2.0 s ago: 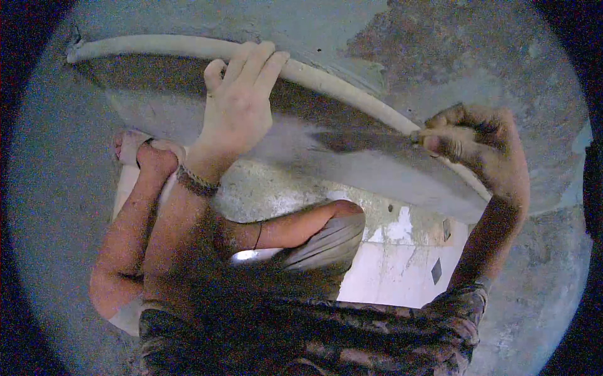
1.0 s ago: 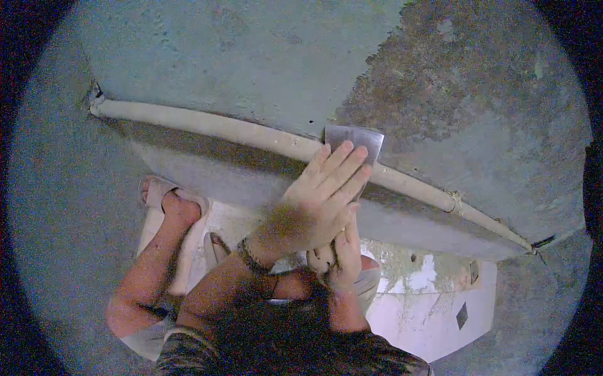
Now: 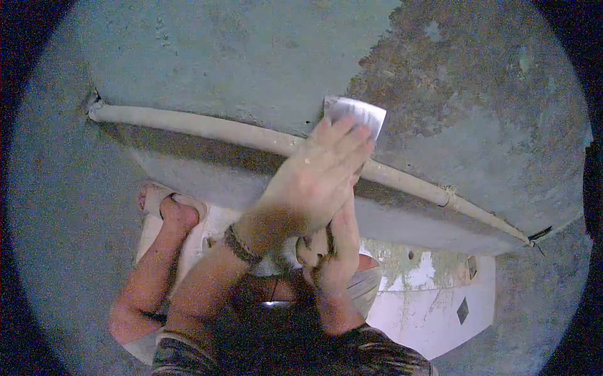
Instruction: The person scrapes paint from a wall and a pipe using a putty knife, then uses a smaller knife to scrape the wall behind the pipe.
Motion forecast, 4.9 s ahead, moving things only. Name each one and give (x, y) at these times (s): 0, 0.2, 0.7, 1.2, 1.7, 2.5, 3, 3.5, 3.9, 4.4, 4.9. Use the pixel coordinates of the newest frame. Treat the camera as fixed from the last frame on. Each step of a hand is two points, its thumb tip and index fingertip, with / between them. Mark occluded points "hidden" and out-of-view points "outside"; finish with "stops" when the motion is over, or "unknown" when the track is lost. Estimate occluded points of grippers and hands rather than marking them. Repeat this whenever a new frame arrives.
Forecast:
wooden-handled metal putty knife: (345, 164) (335, 178) (353, 148) (339, 161) (353, 140) (363, 123) (359, 158) (366, 129) (389, 102) (404, 82) (415, 89)
left hand: (345, 184)/(367, 148) (338, 194)/(356, 161) (350, 170)/(377, 132) (344, 168)/(371, 135) (360, 159)/(388, 122) (374, 134)/(404, 98) (371, 158)/(400, 123) (379, 134)/(404, 98) (408, 99)/(432, 64) (425, 79)/(438, 41) (437, 67)/(446, 37)
right hand: (358, 228)/(331, 179) (350, 209)/(345, 169) (340, 214)/(338, 176) (356, 199)/(333, 163) (363, 192)/(344, 154) (370, 175)/(347, 141) (370, 193)/(354, 163) (378, 181)/(366, 141) (409, 149)/(375, 111) (434, 137)/(390, 88) (459, 125)/(409, 76)

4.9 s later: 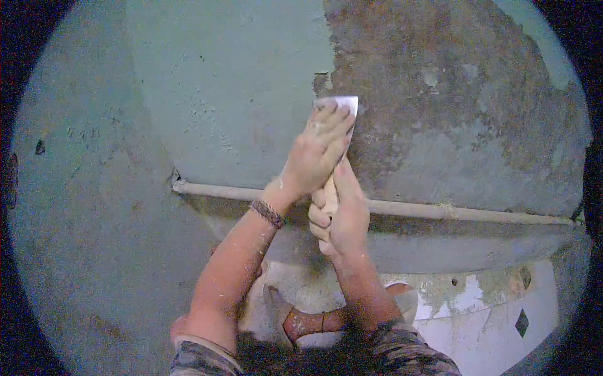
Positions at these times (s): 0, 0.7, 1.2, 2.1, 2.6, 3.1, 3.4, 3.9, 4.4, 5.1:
wooden-handled metal putty knife: (333, 152) (334, 139) (336, 104) (344, 108) (343, 93) (346, 65) (342, 60) (342, 61) (341, 47) (345, 42)
left hand: (345, 135)/(350, 113) (344, 123)/(350, 105) (345, 92)/(351, 72) (354, 93)/(358, 74) (353, 86)/(356, 64) (351, 51)/(358, 34) (346, 40)/(354, 24) (344, 32)/(354, 16) (345, 25)/(354, 11) (359, 49)/(373, 29)
right hand: (345, 160)/(329, 148) (346, 147)/(326, 142) (343, 120)/(323, 122) (357, 118)/(334, 116) (354, 113)/(331, 118) (356, 75)/(332, 84) (349, 70)/(330, 86) (347, 55)/(333, 69) (344, 48)/(328, 58) (353, 45)/(338, 50)

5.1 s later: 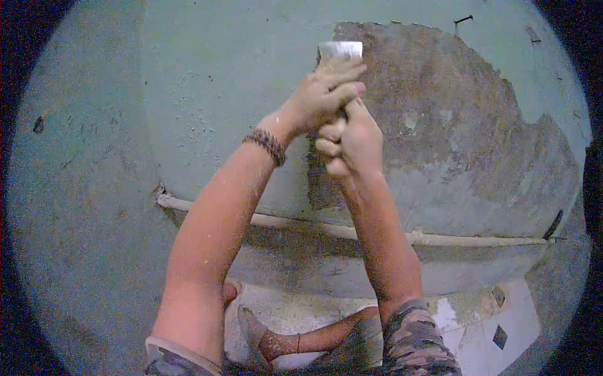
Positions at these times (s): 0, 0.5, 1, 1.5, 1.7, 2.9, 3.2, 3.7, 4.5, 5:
wooden-handled metal putty knife: (342, 85) (348, 89) (348, 98) (355, 90) (349, 90) (349, 70) (348, 75) (356, 80) (354, 88) (357, 81)
left hand: (352, 91)/(366, 74) (353, 97)/(361, 87) (353, 98)/(361, 90) (354, 89)/(362, 81) (351, 91)/(358, 84) (356, 77)/(361, 63) (348, 81)/(355, 71) (362, 84)/(363, 78) (354, 84)/(357, 78) (352, 83)/(370, 65)
right hand: (349, 89)/(336, 92) (350, 92)/(345, 99) (354, 98)/(348, 104) (355, 89)/(354, 95) (353, 96)/(352, 103) (350, 81)/(348, 85) (352, 81)/(352, 88) (364, 87)/(362, 95) (355, 90)/(352, 97) (359, 84)/(357, 91)

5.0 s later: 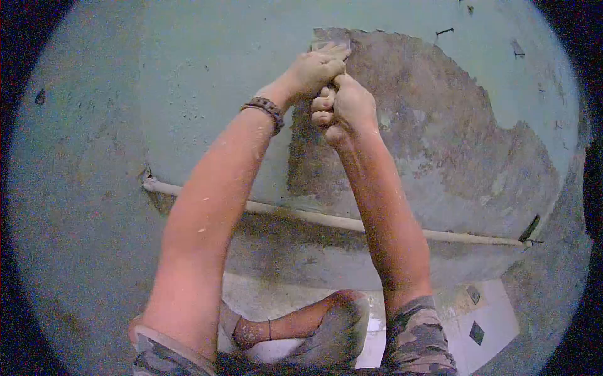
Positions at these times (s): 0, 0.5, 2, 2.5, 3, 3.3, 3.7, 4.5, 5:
wooden-handled metal putty knife: (334, 71) (349, 67) (391, 244) (367, 245) (346, 241) (325, 241) (315, 217) (298, 241) (303, 212)
left hand: (332, 74)/(348, 60) (352, 67)/(348, 50) (256, 228)/(253, 197) (253, 237)/(249, 198) (253, 233)/(250, 203) (257, 236)/(254, 212) (256, 233)/(251, 207) (256, 215)/(254, 209) (260, 220)/(258, 216)
right hand: (333, 72)/(330, 76) (358, 67)/(354, 79) (381, 264)/(383, 265) (366, 273)/(373, 255) (345, 270)/(357, 257) (317, 255)/(328, 246) (311, 236)/(319, 234) (312, 259)/(313, 252) (302, 229)/(302, 224)

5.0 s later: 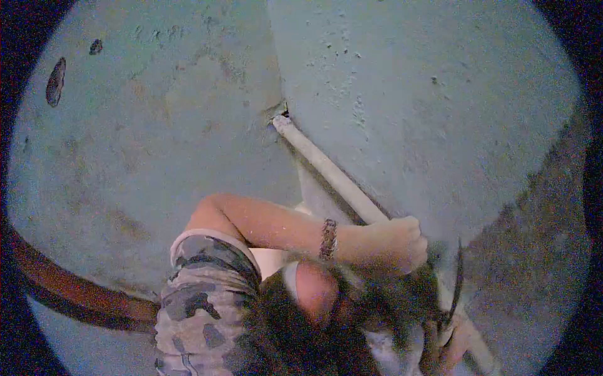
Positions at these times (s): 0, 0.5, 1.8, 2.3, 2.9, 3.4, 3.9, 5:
wooden-handled metal putty knife: (456, 301) (459, 373) (426, 293) (444, 305) (443, 304) (446, 306) (438, 284) (459, 302)
left hand: (405, 263)/(407, 257) (402, 254)/(401, 249) (430, 295)/(430, 313) (451, 304)/(453, 326) (447, 292)/(453, 312) (452, 292)/(462, 308) (443, 286)/(454, 298) (429, 338)/(456, 288)
right hand: (435, 322)/(442, 316) (413, 374)/(430, 373) (401, 324)/(426, 316) (425, 345)/(449, 332) (424, 353)/(444, 338) (442, 346)/(453, 333) (441, 329)/(451, 306) (438, 353)/(458, 347)

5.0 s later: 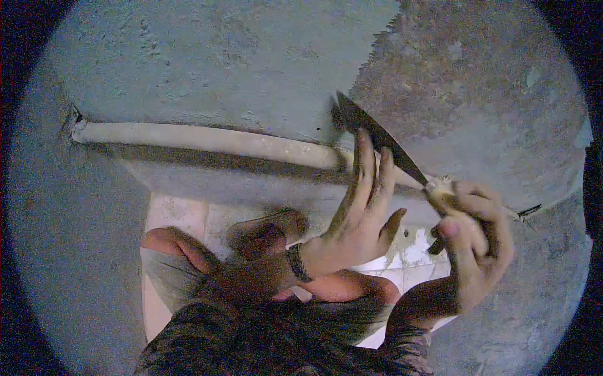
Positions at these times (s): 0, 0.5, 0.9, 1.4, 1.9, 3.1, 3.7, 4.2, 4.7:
wooden-handled metal putty knife: (405, 162) (426, 166) (383, 151) (386, 159) (383, 150) (394, 149) (391, 157) (377, 144) (363, 140)
left hand: (396, 214)/(388, 151) (380, 215)/(387, 156) (376, 218)/(378, 161) (379, 219)/(373, 159) (384, 218)/(369, 159) (392, 225)/(377, 147) (397, 232)/(377, 158) (378, 218)/(358, 136) (371, 223)/(352, 136)
right hand: (439, 222)/(452, 201) (521, 221)/(497, 219) (497, 190)/(476, 194) (480, 208)/(465, 203) (456, 227)/(457, 201) (472, 211)/(471, 217) (456, 228)/(463, 227) (455, 189)/(459, 208) (422, 161)/(434, 178)

